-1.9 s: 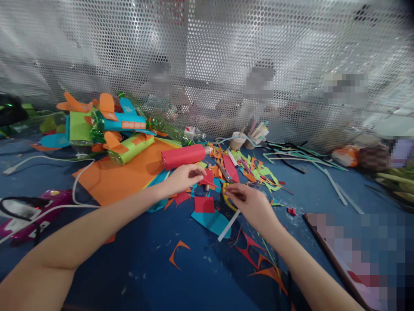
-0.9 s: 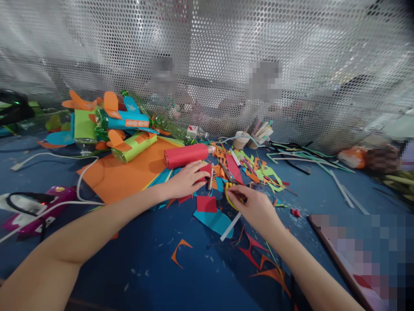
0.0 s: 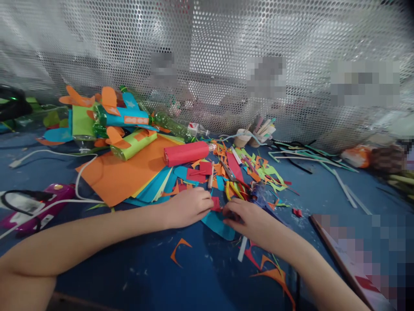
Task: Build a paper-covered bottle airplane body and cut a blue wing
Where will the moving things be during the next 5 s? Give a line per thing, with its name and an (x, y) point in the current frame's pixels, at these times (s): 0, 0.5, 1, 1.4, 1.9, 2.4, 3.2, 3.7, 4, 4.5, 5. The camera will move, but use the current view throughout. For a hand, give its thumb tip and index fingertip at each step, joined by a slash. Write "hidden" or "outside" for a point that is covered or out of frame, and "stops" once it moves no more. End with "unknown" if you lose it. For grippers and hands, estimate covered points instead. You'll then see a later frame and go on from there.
right hand: (227, 220)/(224, 220) (219, 214)/(218, 213) (217, 215)/(212, 218) (217, 213)/(213, 217) (215, 215)/(215, 219) (216, 213)/(217, 219) (217, 212)/(218, 216) (218, 215)/(216, 217) stops

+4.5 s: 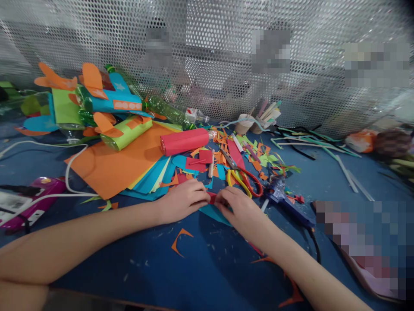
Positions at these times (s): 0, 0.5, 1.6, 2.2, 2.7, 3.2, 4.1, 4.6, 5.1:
left hand: (208, 203)/(210, 203) (208, 202)/(210, 203) (208, 200)/(212, 202) (208, 200)/(211, 201) (207, 200)/(212, 200) (207, 198)/(213, 199) stops

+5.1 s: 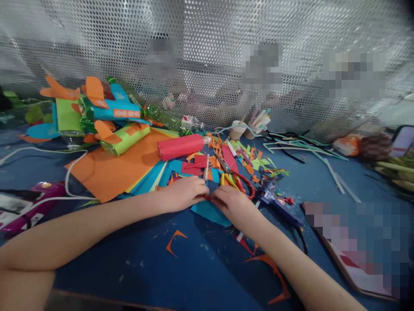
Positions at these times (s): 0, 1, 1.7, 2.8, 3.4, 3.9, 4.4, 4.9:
red paper piece for a small tube: (208, 197) (217, 192) (218, 178) (214, 178) (211, 179) (210, 178) (207, 174) (207, 174)
dark blue hot glue gun: (269, 198) (269, 198) (269, 198) (269, 198) (270, 190) (270, 184) (253, 177) (252, 173)
left hand: (207, 199)/(206, 199) (206, 196)/(214, 193) (217, 179)/(216, 177) (215, 180)/(215, 177) (213, 179)/(212, 177) (213, 180)/(212, 178) (208, 172)/(207, 171) (209, 172)/(208, 171)
right hand: (213, 198)/(212, 202) (218, 191)/(216, 198) (221, 182)/(218, 186) (217, 187)/(214, 189) unknown

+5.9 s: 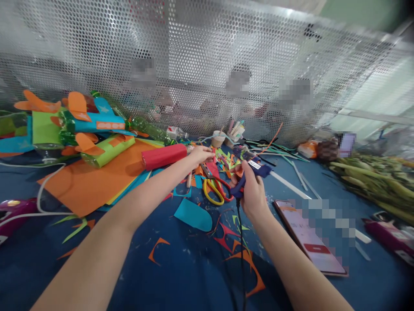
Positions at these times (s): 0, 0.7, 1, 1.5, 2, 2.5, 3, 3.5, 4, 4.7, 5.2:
red paper piece for a small tube: hidden (191, 176) (191, 177) (192, 177) (192, 177) (192, 177) (192, 177) (190, 172) (188, 170) (186, 169) (191, 174)
dark blue hot glue gun: (254, 168) (218, 178) (216, 180) (215, 180) (215, 181) (214, 181) (214, 182) (210, 184) (208, 184) (233, 192) (237, 189)
left hand: (219, 153)/(215, 152) (194, 176)/(193, 176) (193, 176)/(193, 172) (194, 177)/(195, 172) (194, 177)/(195, 172) (193, 176)/(194, 171) (193, 176)/(195, 172) (191, 171)/(192, 170) (189, 169)/(190, 165) (187, 168)/(188, 165) (193, 172)/(193, 171)
right hand: (244, 161)/(237, 172) (208, 180)/(212, 193) (206, 183)/(210, 194) (206, 183)/(211, 195) (206, 184)/(212, 199) (205, 186)/(212, 201) (206, 186)/(213, 201) (203, 188)/(211, 200) (202, 189)/(209, 201) (242, 202)/(240, 192) (235, 194)/(237, 185)

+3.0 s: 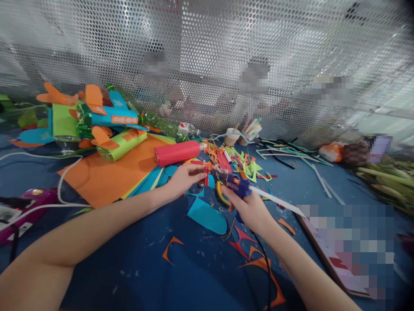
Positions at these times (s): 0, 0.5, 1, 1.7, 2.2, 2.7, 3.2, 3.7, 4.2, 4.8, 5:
red paper piece for a small tube: (206, 176) (204, 171) (202, 168) (200, 168) (206, 174) (215, 182) (215, 181) (215, 180) (214, 184) (217, 185) (218, 184)
dark blue hot glue gun: (237, 185) (234, 187) (231, 187) (251, 195) (258, 193) (268, 207) stops
left hand: (208, 176)/(209, 171) (205, 171)/(206, 169) (203, 168)/(205, 164) (201, 167)/(202, 164) (208, 172)/(208, 170) (216, 181)/(214, 178) (218, 183)/(215, 180) (216, 186)/(213, 181) (216, 188)/(216, 185) (218, 188)/(217, 188) (218, 188)/(217, 188)
right hand: (223, 187)/(229, 203) (220, 189)/(227, 202) (219, 191)/(225, 204) (258, 206)/(256, 195) (252, 197)/(254, 188) (215, 192)/(219, 191) (219, 190)/(220, 192) (223, 189)/(221, 187) stops

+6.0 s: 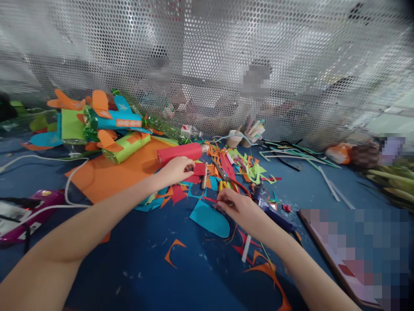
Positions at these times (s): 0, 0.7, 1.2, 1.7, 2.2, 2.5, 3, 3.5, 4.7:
red paper piece for a small tube: (210, 200) (221, 181) (221, 186) (224, 183) (224, 183) (218, 186) (222, 179) (226, 181) (215, 201)
small rolled red paper tube: (193, 167) (205, 168) (218, 183) (222, 183) (223, 183) (217, 186) (220, 179) (224, 181) (213, 197)
blue paper wing: (210, 219) (210, 219) (210, 219) (210, 219) (209, 221) (209, 204) (215, 188) (202, 196) (209, 221)
left hand: (194, 173)/(196, 171) (206, 172)/(206, 174) (219, 188)/(219, 186) (210, 193)/(209, 189) (201, 214)/(205, 208) (203, 194)/(209, 192) (212, 182)/(212, 173) (211, 184)/(220, 174) (206, 208)/(216, 195)
right hand: (221, 201)/(219, 204) (227, 188)/(226, 184) (221, 189)/(223, 188) (222, 190)/(225, 189) (224, 189)/(226, 189) (219, 192)/(221, 193) (222, 187)/(222, 187) (225, 189)/(224, 188) (223, 209)/(224, 212)

